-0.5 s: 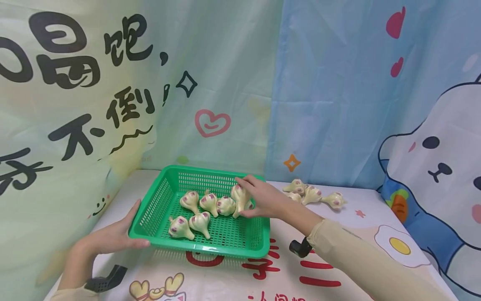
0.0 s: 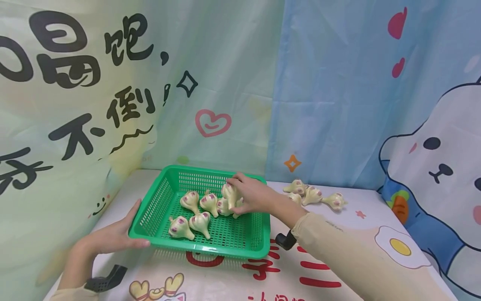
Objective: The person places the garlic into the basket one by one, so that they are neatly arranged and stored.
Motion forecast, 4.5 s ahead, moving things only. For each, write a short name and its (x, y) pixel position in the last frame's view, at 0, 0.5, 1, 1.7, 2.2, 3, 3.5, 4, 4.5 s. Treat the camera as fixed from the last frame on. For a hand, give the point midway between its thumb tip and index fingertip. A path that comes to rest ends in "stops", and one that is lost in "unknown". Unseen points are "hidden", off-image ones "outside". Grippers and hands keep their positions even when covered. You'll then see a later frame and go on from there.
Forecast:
white garlic bulb with purple marks: (231, 194) (228, 191) (224, 197) (219, 206) (217, 211) (217, 217) stops
right hand: (235, 194) (232, 190) (228, 197) (224, 206) (222, 211) (223, 218) (222, 219) (219, 214) (235, 189)

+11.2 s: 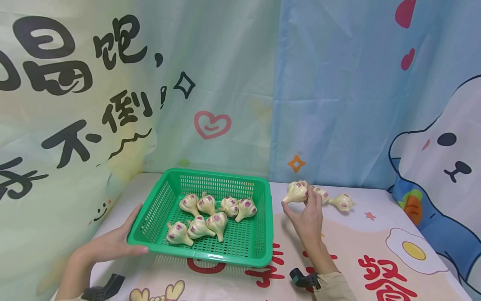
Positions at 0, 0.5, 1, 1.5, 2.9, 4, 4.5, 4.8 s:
white garlic bulb with purple marks: (296, 192) (293, 190) (287, 190) (278, 193) (239, 202) (226, 204) (224, 205) (221, 209)
right hand: (299, 193) (296, 191) (291, 191) (282, 194) (244, 201) (230, 202) (229, 205) (225, 208)

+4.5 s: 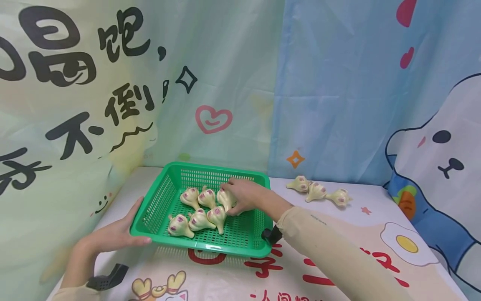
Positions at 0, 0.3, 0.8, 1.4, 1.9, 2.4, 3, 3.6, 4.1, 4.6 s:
white garlic bulb with purple marks: (225, 198) (221, 202) (220, 207) stops
right hand: (229, 198) (226, 202) (225, 206) (225, 207) (225, 209) (225, 209) (231, 193) (280, 164) (306, 170) (300, 174)

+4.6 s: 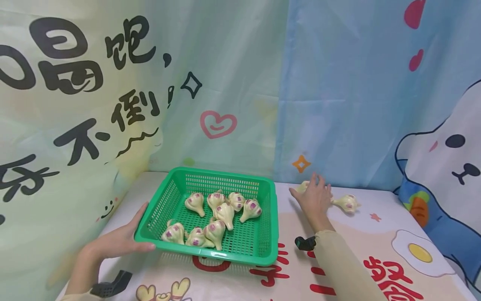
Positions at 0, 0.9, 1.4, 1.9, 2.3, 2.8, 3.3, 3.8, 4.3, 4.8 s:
white garlic bulb with purple marks: (304, 187) (299, 190) (298, 191) (298, 192) (297, 192) (297, 192) (297, 193) (296, 192) (294, 191) (292, 189)
right hand: (307, 180) (301, 187) (300, 188) (301, 188) (299, 189) (300, 189) (301, 188) (299, 187) (296, 188) (293, 186)

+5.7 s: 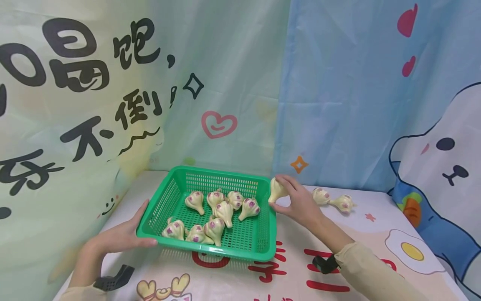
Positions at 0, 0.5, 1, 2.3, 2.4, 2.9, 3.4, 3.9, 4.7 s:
white garlic bulb with purple marks: (277, 190) (257, 199) (238, 203) (213, 201) (212, 202) (206, 206) (203, 209) stops
right hand: (277, 191) (259, 206) (241, 206) (218, 203) (217, 203) (210, 206) (209, 209) stops

